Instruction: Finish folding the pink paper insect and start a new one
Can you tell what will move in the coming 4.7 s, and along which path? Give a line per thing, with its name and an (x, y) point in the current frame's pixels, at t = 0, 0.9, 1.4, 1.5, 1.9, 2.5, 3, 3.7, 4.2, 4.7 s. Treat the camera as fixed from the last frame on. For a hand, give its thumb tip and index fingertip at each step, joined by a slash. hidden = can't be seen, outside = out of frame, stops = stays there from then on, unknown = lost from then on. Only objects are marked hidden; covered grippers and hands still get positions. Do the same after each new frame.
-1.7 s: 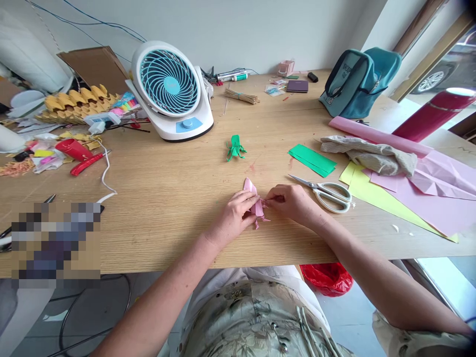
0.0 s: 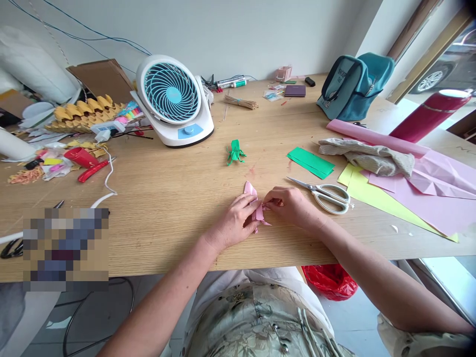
left hand: (257, 220)/(265, 203) (249, 219)/(262, 191) (238, 205)/(243, 203) (239, 206)/(245, 202) (243, 212)/(247, 204) (239, 206)/(247, 207) (246, 204)/(247, 207) (246, 209)/(245, 214) (243, 201)/(244, 206) (246, 209)/(244, 213)
right hand: (269, 203)/(265, 208) (267, 200)/(263, 202) (265, 204)/(256, 200) (263, 205)/(255, 201) (260, 207)/(252, 202) (254, 208)/(248, 207) stops

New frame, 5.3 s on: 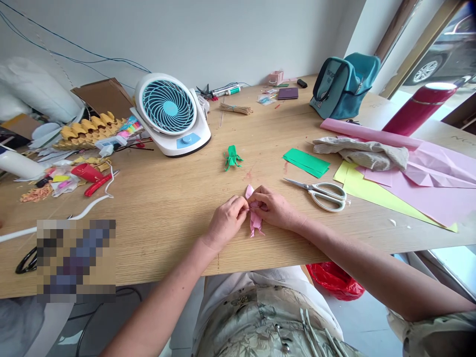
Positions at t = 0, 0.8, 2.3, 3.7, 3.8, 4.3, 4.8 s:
left hand: (242, 209)/(247, 213) (247, 212)/(248, 210) (241, 210)/(247, 211) (253, 212)/(248, 220) (252, 208)/(248, 219) (249, 214)/(247, 217) (244, 214)/(247, 216)

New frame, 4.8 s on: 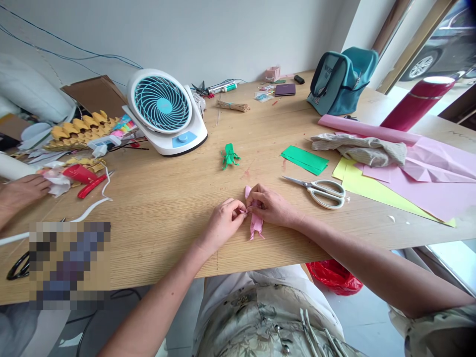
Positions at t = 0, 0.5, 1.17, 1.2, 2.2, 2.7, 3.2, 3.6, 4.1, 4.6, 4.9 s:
left hand: (243, 213)/(245, 215) (244, 210)/(245, 211) (244, 211)/(244, 204) (243, 211)/(243, 203) (244, 212)/(245, 214) (241, 214)/(246, 210) (241, 204)/(249, 207) (246, 209)/(247, 212) (247, 214)/(247, 217) stops

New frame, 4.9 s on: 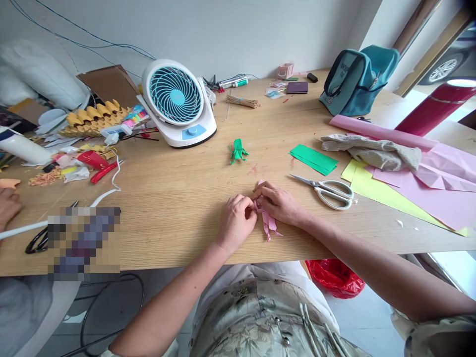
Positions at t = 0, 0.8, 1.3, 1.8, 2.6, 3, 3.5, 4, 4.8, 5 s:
left hand: (250, 210)/(254, 213) (252, 205)/(253, 205) (251, 206)/(254, 207) (250, 210)/(258, 212) (252, 211)/(256, 214) (252, 212)/(260, 211) (268, 229)/(262, 212) (273, 231)/(263, 215) (270, 226)/(262, 216) (270, 226)/(262, 216)
right hand: (260, 201)/(255, 203) (265, 210)/(258, 203) (263, 210)/(258, 201) (262, 211)/(258, 204) (263, 211)/(257, 204) (264, 210)/(257, 204) (262, 212)/(259, 204) (263, 209)/(260, 204) (267, 192)/(262, 186) (268, 193)/(261, 189)

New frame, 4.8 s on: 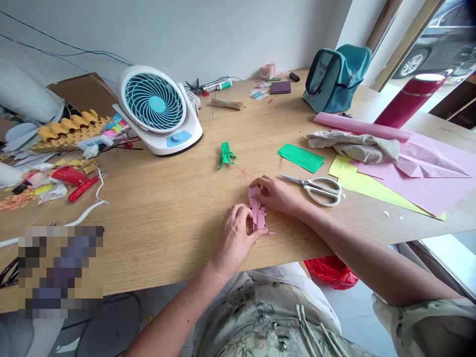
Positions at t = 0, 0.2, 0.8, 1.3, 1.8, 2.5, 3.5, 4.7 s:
left hand: (263, 230)/(254, 221) (263, 229)/(254, 221) (261, 227)/(258, 221) (259, 226)/(255, 224) (260, 228)/(254, 223) (247, 214)/(244, 211) (258, 217)/(262, 194) (256, 217)/(261, 195)
right hand: (258, 195)/(252, 189) (259, 196)/(251, 193) (259, 200)/(250, 194) (257, 202)/(250, 193) (261, 200)/(252, 190) (265, 187)/(262, 182) (271, 205)/(263, 207) (269, 206)/(263, 207)

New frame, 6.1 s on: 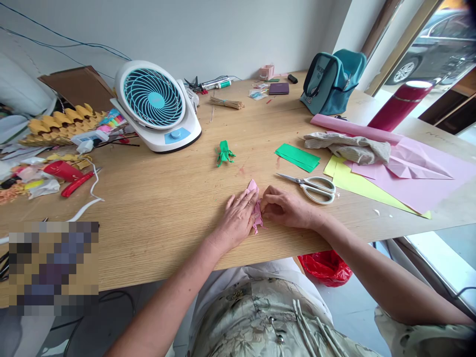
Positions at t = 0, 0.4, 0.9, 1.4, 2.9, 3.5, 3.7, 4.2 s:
right hand: (268, 214)/(262, 215) (268, 206)/(265, 208) (267, 204)/(261, 205) (267, 206)/(263, 206) (270, 208)/(263, 209) (267, 207)/(265, 206) (268, 205)/(263, 203) (269, 205)/(261, 208)

